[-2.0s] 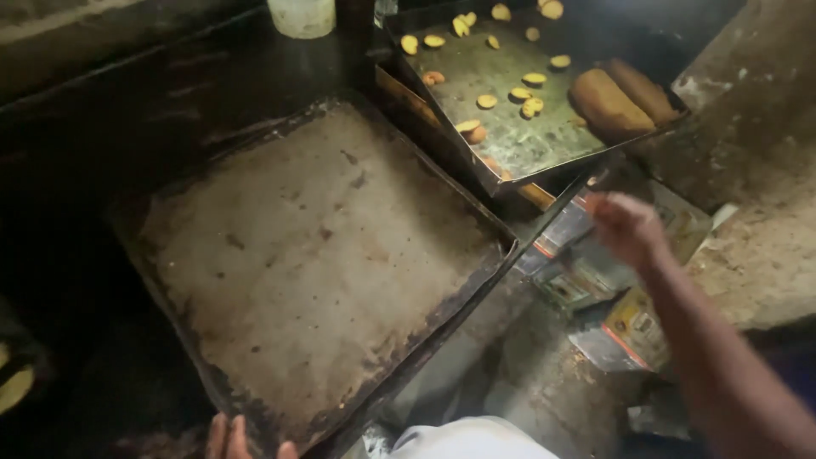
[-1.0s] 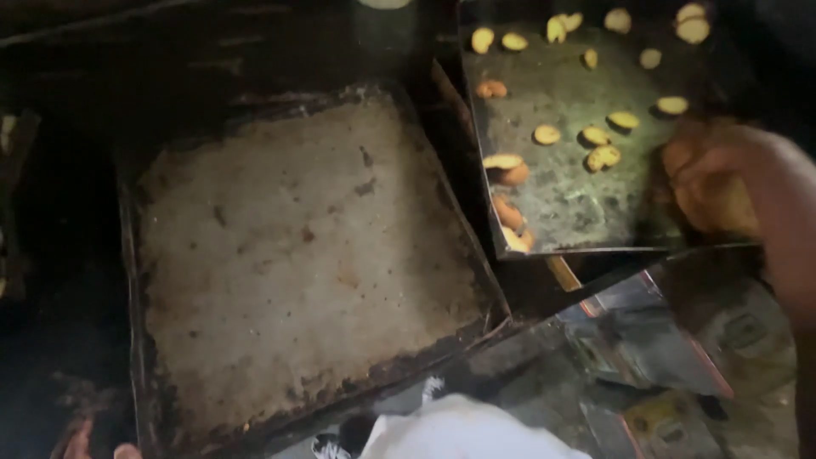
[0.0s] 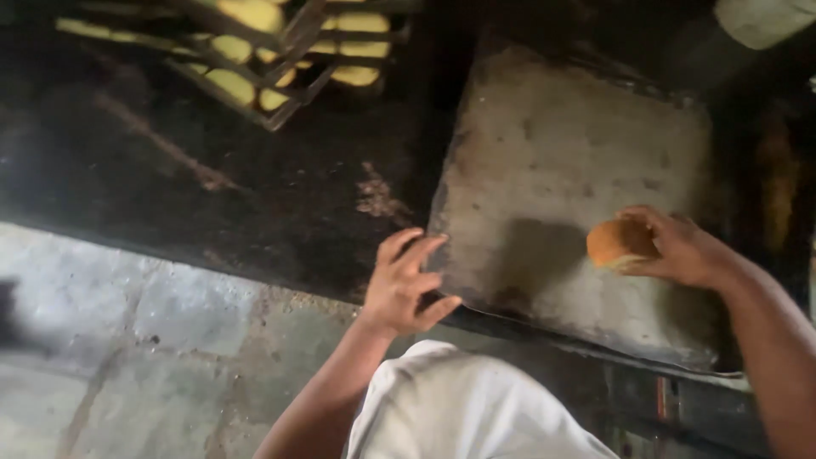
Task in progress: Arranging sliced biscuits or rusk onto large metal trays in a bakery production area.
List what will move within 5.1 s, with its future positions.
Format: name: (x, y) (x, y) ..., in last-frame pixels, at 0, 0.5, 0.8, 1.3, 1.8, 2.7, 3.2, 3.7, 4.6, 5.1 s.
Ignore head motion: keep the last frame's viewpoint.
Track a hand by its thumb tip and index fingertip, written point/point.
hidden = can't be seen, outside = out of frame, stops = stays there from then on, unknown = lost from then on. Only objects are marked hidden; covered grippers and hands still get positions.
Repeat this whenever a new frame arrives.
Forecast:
stack of rusk slices: (620, 244) (504, 249) (446, 270) (455, 205) (467, 160) hidden hidden hidden hidden hidden
stack of rusk slices: outside outside outside outside outside outside outside outside (605, 204) (544, 101)
left hand: (456, 299)/(428, 287) (424, 267)/(413, 231) (407, 257)/(400, 218) (409, 256)/(401, 217) (420, 257)/(405, 219) (426, 260)/(417, 234) unknown
right hand: (619, 278)/(615, 217) (508, 278)/(512, 213) (462, 292)/(461, 234) (459, 222)/(460, 180) (475, 180)/(470, 136) (694, 274)/(690, 250) outside unknown

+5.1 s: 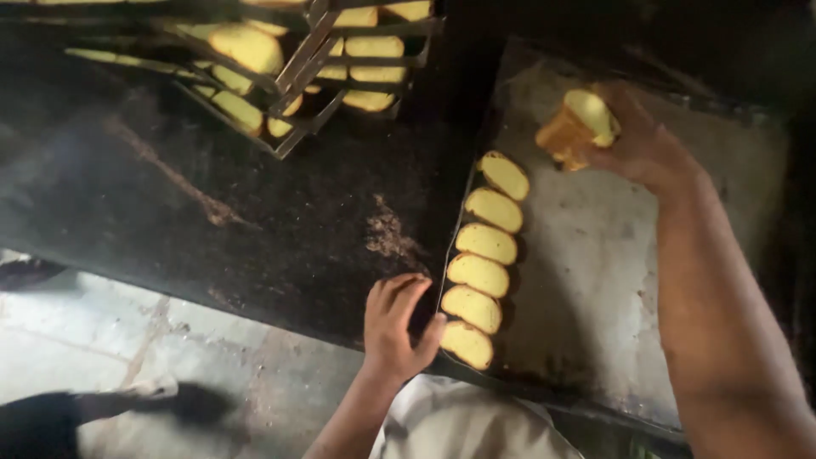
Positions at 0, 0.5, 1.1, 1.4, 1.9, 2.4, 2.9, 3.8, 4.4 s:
stack of rusk slices: (578, 126) (535, 79) (552, 50) (542, 60) (536, 304) (523, 335) hidden hidden hidden
yellow rusk slice: hidden hidden hidden hidden hidden hidden hidden (553, 187) (530, 284)
left hand: (436, 308)/(425, 281) (453, 316)/(442, 286) (450, 317)/(441, 284) (451, 320)/(442, 286) (448, 315)/(435, 280) (444, 316)/(433, 280) (443, 314)/(432, 281) (445, 308)/(431, 278) (446, 312)/(439, 277)
right hand: (575, 147)/(586, 91) (519, 127)/(548, 59) (534, 74)/(582, 33) (538, 72)/(582, 38) (539, 321)/(537, 272) (528, 352)/(526, 310) (549, 349)/(551, 303) (570, 193)/(581, 179) (546, 316)/(540, 297)

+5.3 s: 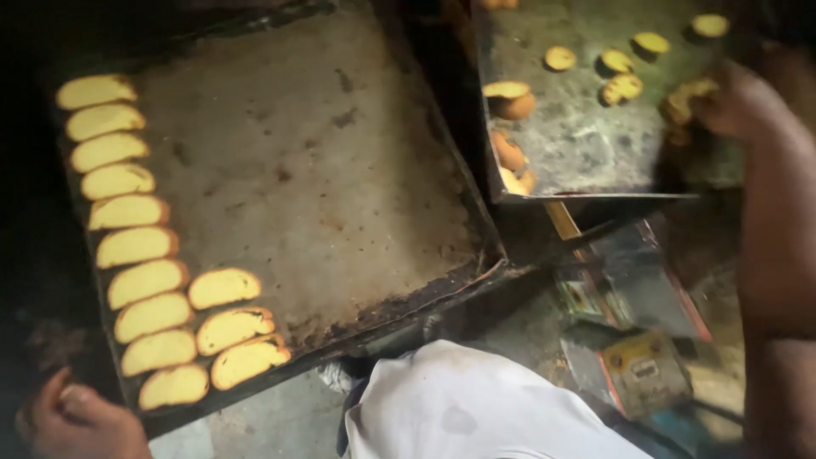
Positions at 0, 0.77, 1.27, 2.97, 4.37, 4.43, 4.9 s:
stack of rusk slices: hidden hidden hidden (660, 59) (188, 177) (187, 158) (176, 107)
yellow rusk slice: (690, 98) (221, 252) (183, 274) (225, 275) stops
left hand: (77, 398)/(70, 390) (81, 394)/(64, 383) (92, 391)/(70, 382) (82, 410)/(86, 400) (76, 419)/(52, 419) stops
right hand: (751, 87)/(752, 73) (258, 228)/(258, 206) (226, 262)/(196, 240) (611, 98)/outside (206, 208)/(168, 158) (203, 190)/(178, 136) (196, 137)/(158, 93)

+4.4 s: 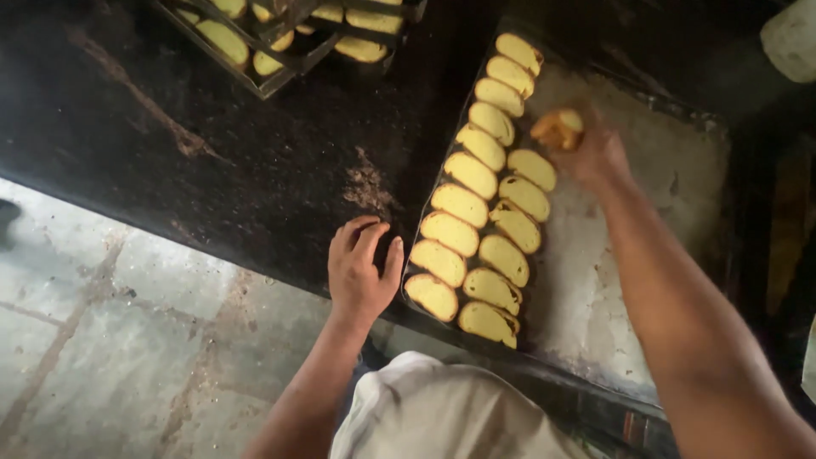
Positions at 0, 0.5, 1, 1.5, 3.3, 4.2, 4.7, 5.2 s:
stack of rusk slices: (557, 129) (568, 89) (570, 77) (596, 82) hidden hidden hidden hidden
stack of rusk slices: hidden hidden hidden hidden hidden (561, 319) (569, 248) hidden
left hand: (396, 239)/(385, 225) (398, 238)/(386, 224) (402, 240)/(389, 224) (401, 239)/(389, 224) (364, 229)/(357, 228) (387, 240)/(383, 232) stops
right hand: (543, 156)/(566, 110) (554, 116)/(568, 72) (572, 83)/(578, 60) (597, 89)/(616, 84) unknown

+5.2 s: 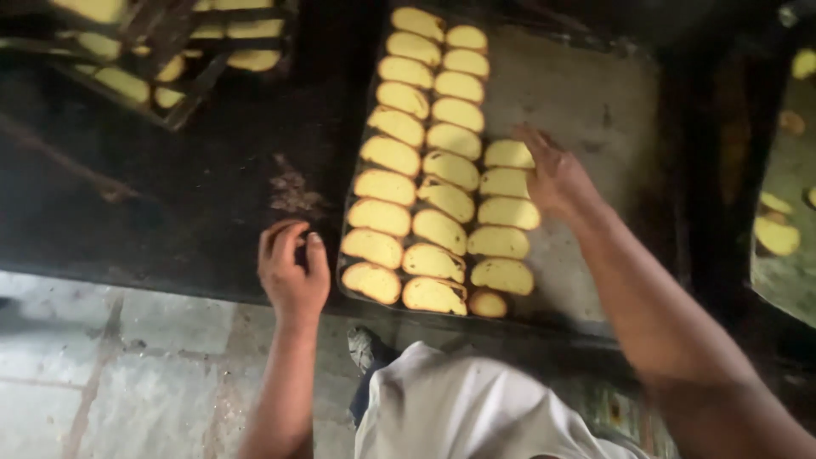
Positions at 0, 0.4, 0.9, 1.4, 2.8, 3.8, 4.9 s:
yellow rusk slice with holes: outside outside outside hidden (515, 127) stops
yellow rusk slice: hidden hidden hidden hidden (814, 216) (513, 89) (499, 99)
left hand: (311, 233)/(305, 222) (301, 231)/(301, 228) (292, 236)/(294, 232) (314, 225)/(312, 220) (308, 229)/(308, 228) (317, 233)/(310, 223) unknown
right hand: (533, 170)/(521, 127) (686, 202)/(680, 177) outside unknown

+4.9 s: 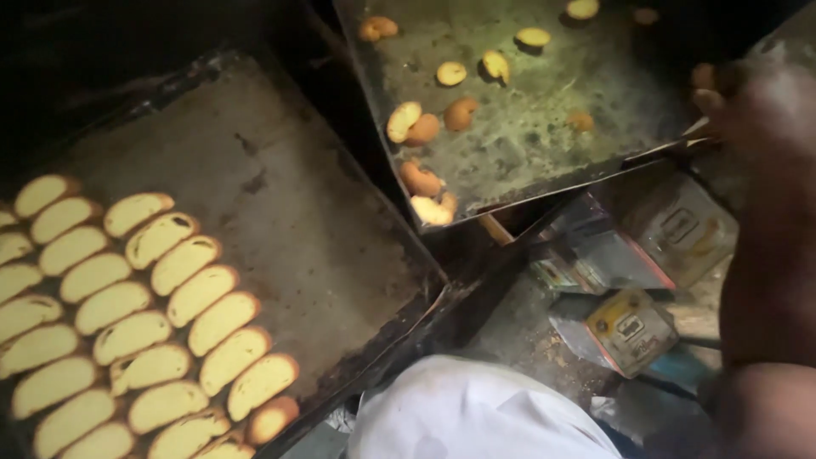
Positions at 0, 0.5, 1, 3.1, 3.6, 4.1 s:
small yellow rusk slice: (706, 87) (688, 93) (632, 101) (121, 195) stops
small yellow rusk slice: hidden hidden hidden (602, 155) (541, 137) (147, 212)
right hand: (692, 104)/(710, 101) (686, 112)/(695, 92) (635, 142)/(633, 103) (585, 157)/(599, 138) (545, 144)/(551, 106) (142, 186)/(123, 180)

